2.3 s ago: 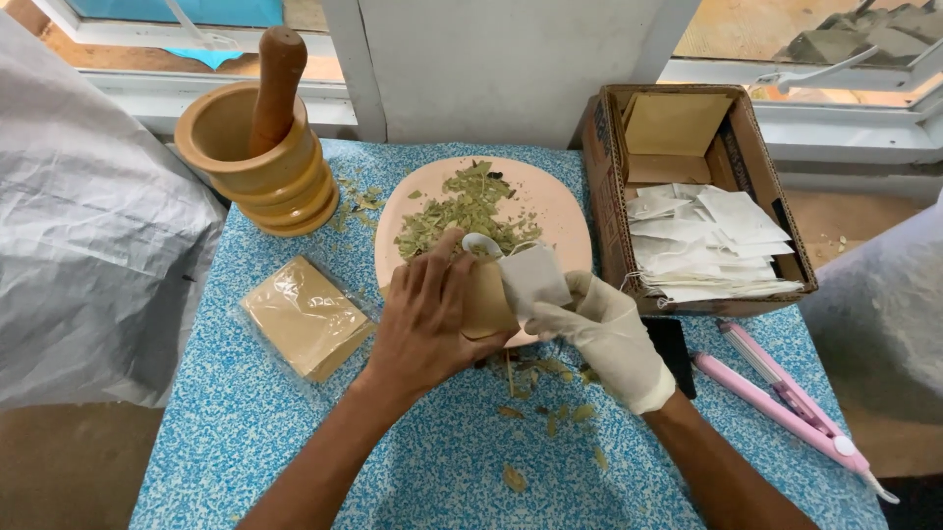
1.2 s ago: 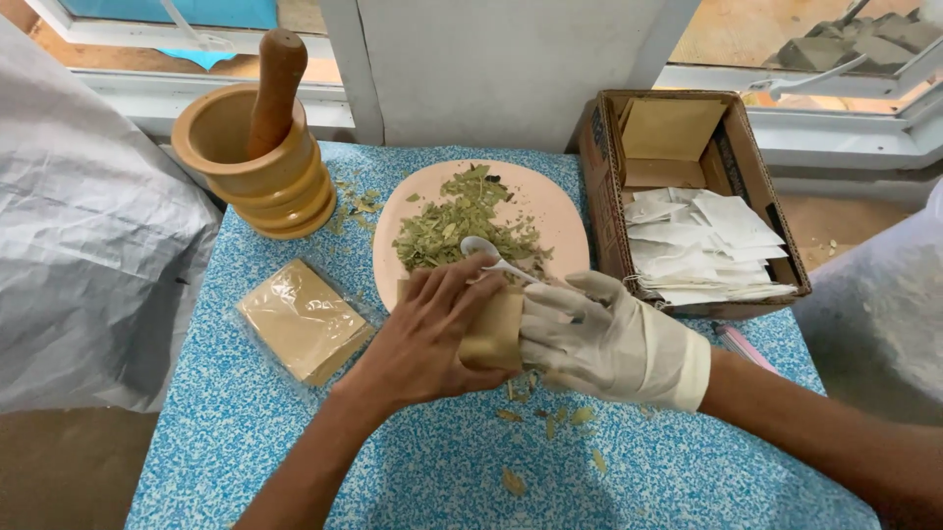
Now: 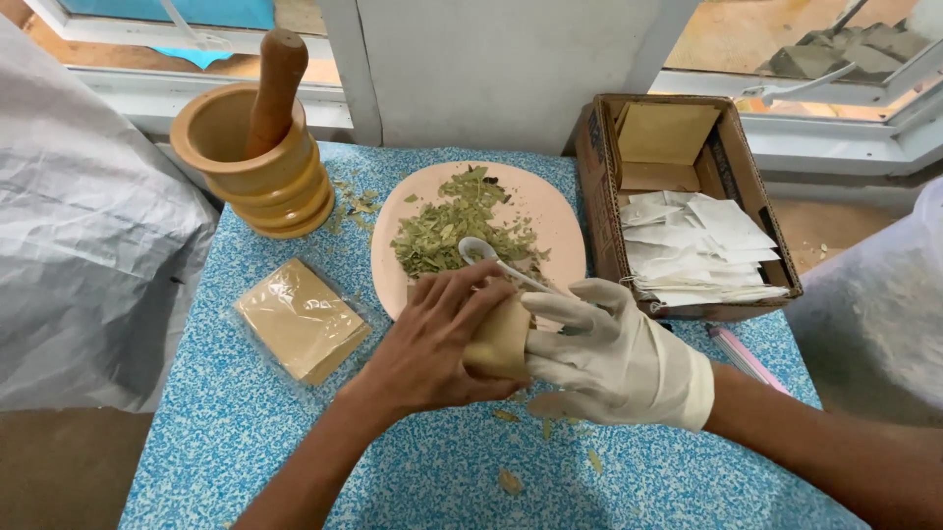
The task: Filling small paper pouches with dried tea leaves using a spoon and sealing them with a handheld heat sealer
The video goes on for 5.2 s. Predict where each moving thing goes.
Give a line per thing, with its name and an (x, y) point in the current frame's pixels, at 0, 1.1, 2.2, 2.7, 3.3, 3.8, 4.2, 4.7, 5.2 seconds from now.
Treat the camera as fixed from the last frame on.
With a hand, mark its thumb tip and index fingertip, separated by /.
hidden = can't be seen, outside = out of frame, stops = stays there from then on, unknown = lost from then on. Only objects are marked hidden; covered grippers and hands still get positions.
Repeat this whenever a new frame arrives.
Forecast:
brown paper pouch: (495, 339) (497, 336) (486, 306) (505, 326) (510, 303) (524, 300) (512, 318) (513, 346) (517, 359)
left hand: (521, 389)/(515, 293) (523, 392)/(515, 293) (518, 354)/(488, 258) (508, 324)/(499, 280) (499, 287)/(491, 293) (530, 314)/(519, 313) (529, 318)/(517, 315) (520, 318)/(514, 311) (515, 303)/(491, 344)
right hand: (524, 422)/(524, 365) (538, 399)/(529, 343) (477, 328)/(492, 263) (532, 298)/(539, 269) (497, 342)/(498, 314) (503, 326)/(512, 301) (501, 337)/(508, 308) (500, 329)/(502, 306) (514, 327)/(516, 311)

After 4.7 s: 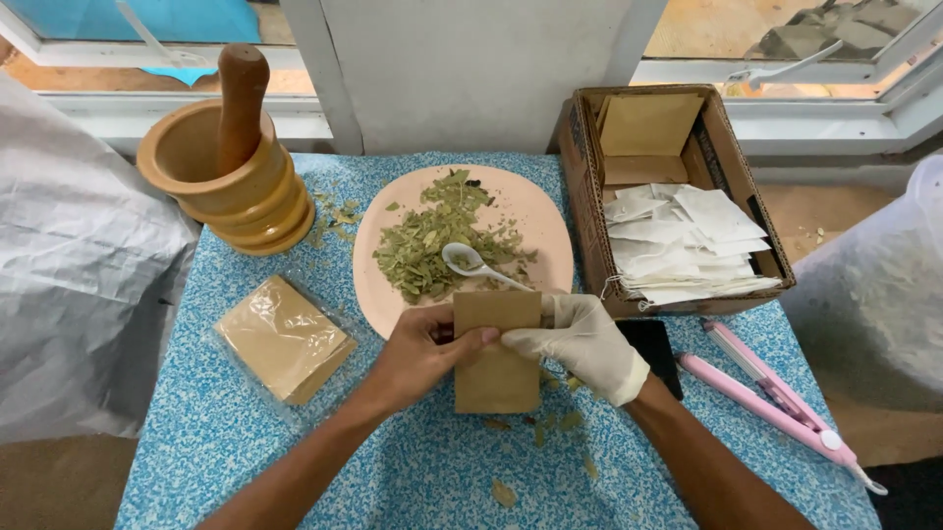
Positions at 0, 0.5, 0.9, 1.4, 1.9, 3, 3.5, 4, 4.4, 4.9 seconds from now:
brown paper pouch: (497, 352) (502, 365) (501, 369) (483, 367) (490, 344) (496, 367) (492, 357) (482, 341) (477, 342) (475, 342)
left hand: (500, 324)/(497, 315) (495, 308)/(473, 351) (482, 310)/(477, 341) (478, 305)/(473, 333) (474, 307)/(473, 326) (486, 312)/(486, 324) (475, 312)/(477, 310) (490, 304)/(482, 350) (476, 320)/(458, 343) (471, 322)/(464, 331)
right hand: (482, 336)/(485, 310) (498, 331)/(501, 314) (508, 318)/(510, 310) (507, 325)/(507, 316) (516, 310)/(517, 298) (487, 329)/(491, 308) (482, 327)/(482, 306) (501, 313)/(507, 288) (503, 319)/(503, 294) (500, 329)/(502, 298)

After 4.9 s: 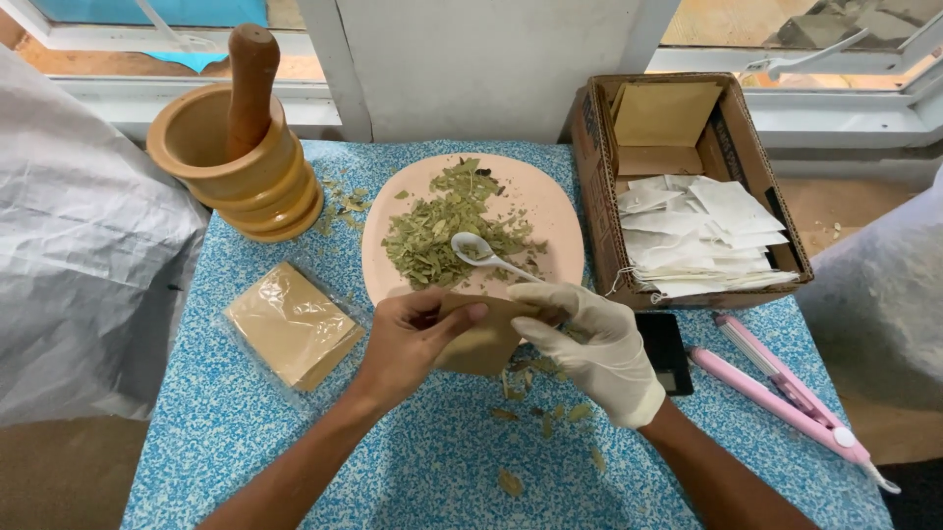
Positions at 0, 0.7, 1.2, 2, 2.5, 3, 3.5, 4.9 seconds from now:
brown paper pouch: (483, 334) (484, 314) (498, 312) (522, 333) (521, 355) stops
pink handheld heat sealer: (779, 390) (779, 390) (776, 383) (650, 345) (594, 340) (584, 330) stops
left hand: (480, 313)/(473, 323) (460, 290)/(476, 284) (465, 292)/(476, 290) (493, 329)/(496, 311) (505, 338)/(511, 324) (504, 337)/(509, 317) stops
right hand: (510, 321)/(512, 290) (666, 378)/(663, 342) (749, 407)/(777, 354) (615, 371)/(591, 303) (581, 359)/(550, 300) (589, 358)/(580, 302) stops

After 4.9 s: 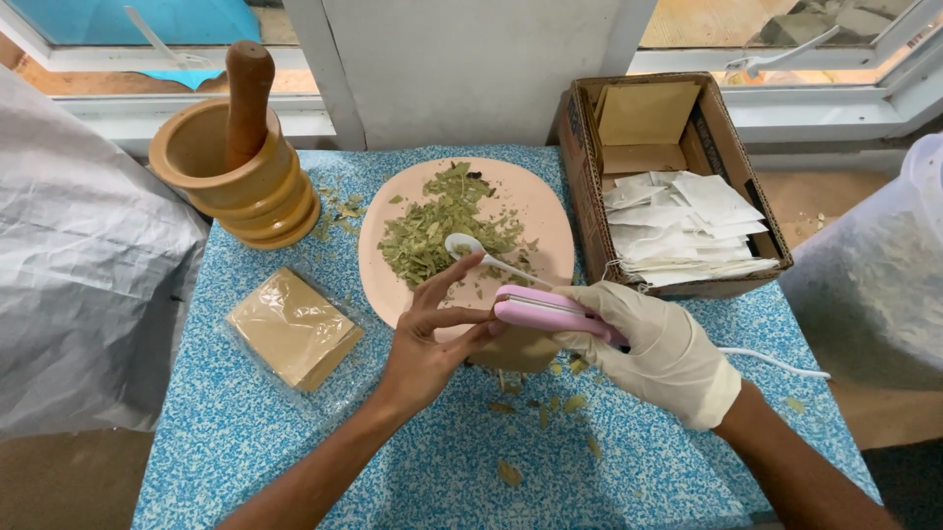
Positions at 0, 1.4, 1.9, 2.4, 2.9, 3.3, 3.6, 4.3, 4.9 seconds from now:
brown paper pouch: (519, 344) (511, 330) (507, 330) (508, 328) (508, 325) stops
right hand: (577, 345)/(568, 293) (556, 330)/(556, 292) (569, 329)/(569, 291) (571, 328)/(574, 292) stops

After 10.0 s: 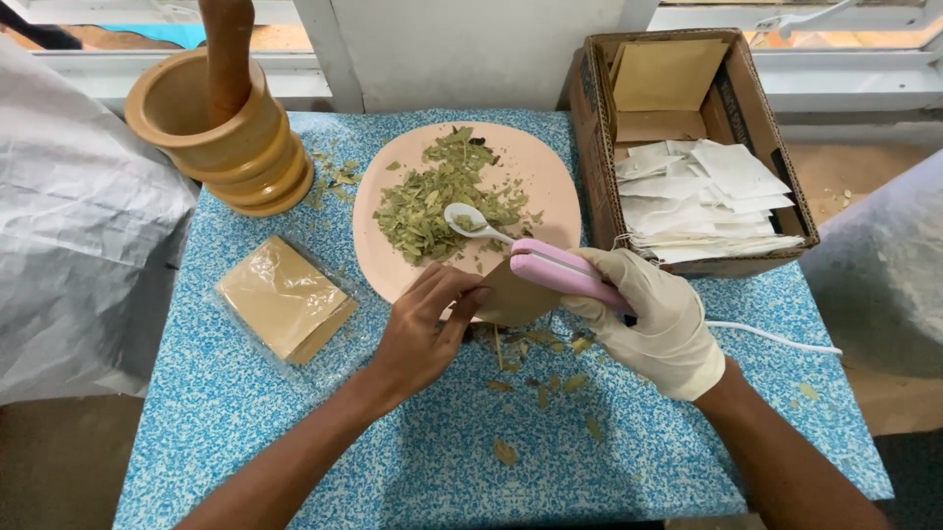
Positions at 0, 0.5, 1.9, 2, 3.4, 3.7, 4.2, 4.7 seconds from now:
brown paper pouch: (514, 296) (515, 297) (515, 315) (515, 316) (504, 285) (502, 286) (502, 284) (548, 210)
pink handheld heat sealer: (584, 278) (584, 279) (568, 291) (568, 292) (767, 343) (752, 343) (802, 366) (802, 366)
left hand: (480, 292)/(486, 294) (480, 292)/(486, 294) (488, 299)/(493, 298) (489, 301)/(493, 298) (467, 289)/(470, 281) (466, 291)/(468, 283) (464, 286)/(468, 275) (521, 199)/(518, 207)
right hand: (571, 295)/(574, 255) (572, 295)/(578, 255) (554, 310)/(558, 270) (557, 305)/(559, 269) (754, 368)/(780, 303) (736, 366)/(779, 310) (645, 348)/(651, 295) (571, 229)/(573, 215)

